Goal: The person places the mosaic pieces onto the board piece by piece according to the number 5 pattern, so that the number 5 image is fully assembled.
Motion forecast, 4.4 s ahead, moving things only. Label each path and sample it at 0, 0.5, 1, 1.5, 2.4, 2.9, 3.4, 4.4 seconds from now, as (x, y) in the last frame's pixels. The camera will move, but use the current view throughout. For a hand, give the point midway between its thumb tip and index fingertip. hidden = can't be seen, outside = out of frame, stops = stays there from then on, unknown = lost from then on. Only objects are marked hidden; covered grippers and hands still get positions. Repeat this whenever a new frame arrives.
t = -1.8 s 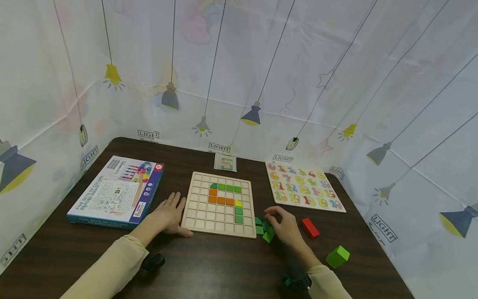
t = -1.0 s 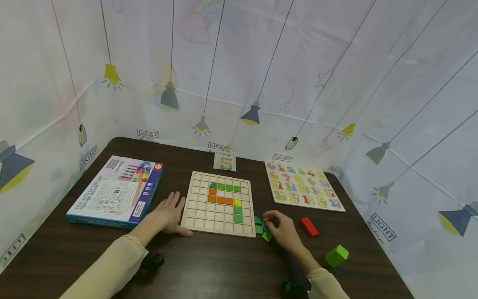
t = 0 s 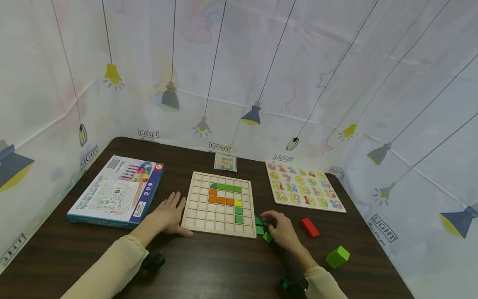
green quarter-round mosaic piece: (266, 223) (267, 221) (265, 219) (251, 221) (239, 228) stops
right hand: (273, 218) (273, 216) (272, 213) (259, 216) (246, 224) (246, 223) (260, 219) (281, 221)

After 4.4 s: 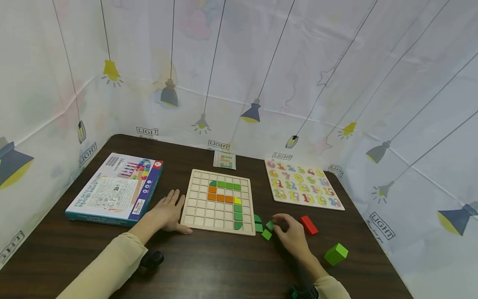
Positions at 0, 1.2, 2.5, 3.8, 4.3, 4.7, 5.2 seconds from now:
green square mosaic piece: (270, 225) (269, 219) (233, 221) (229, 225) stops
right hand: (280, 219) (276, 214) (241, 216) (253, 214) (267, 217) (267, 219) (266, 221)

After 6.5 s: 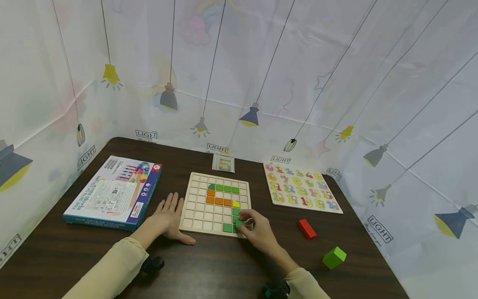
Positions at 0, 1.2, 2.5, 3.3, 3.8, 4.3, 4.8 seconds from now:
green square mosaic piece: (239, 223) (218, 225) stops
right hand: (247, 217) (224, 219) (262, 211) (263, 215) stops

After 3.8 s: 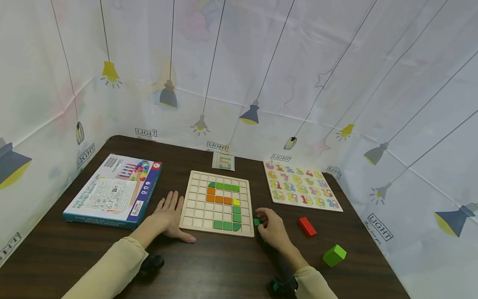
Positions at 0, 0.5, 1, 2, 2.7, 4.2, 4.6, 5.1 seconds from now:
green quarter-round mosaic piece: (257, 221) (257, 221) (257, 220) (226, 217) (209, 221) stops
right hand: (267, 215) (264, 215) (264, 214) (234, 211) (216, 214) (260, 218) (271, 223) (273, 227)

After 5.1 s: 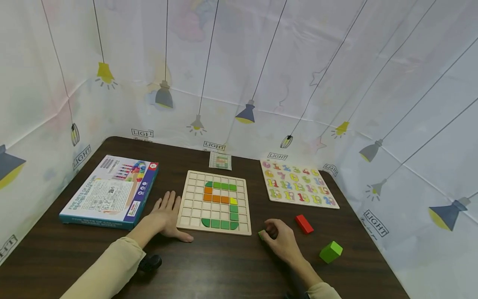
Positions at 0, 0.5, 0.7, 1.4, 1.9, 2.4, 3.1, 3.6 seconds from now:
light green square mosaic piece: (261, 233) (263, 230) (259, 225) (235, 214) (216, 213) (208, 213) stops
right hand: (270, 225) (269, 225) (266, 220) (243, 208) (224, 205) (216, 203) (215, 203) (229, 197)

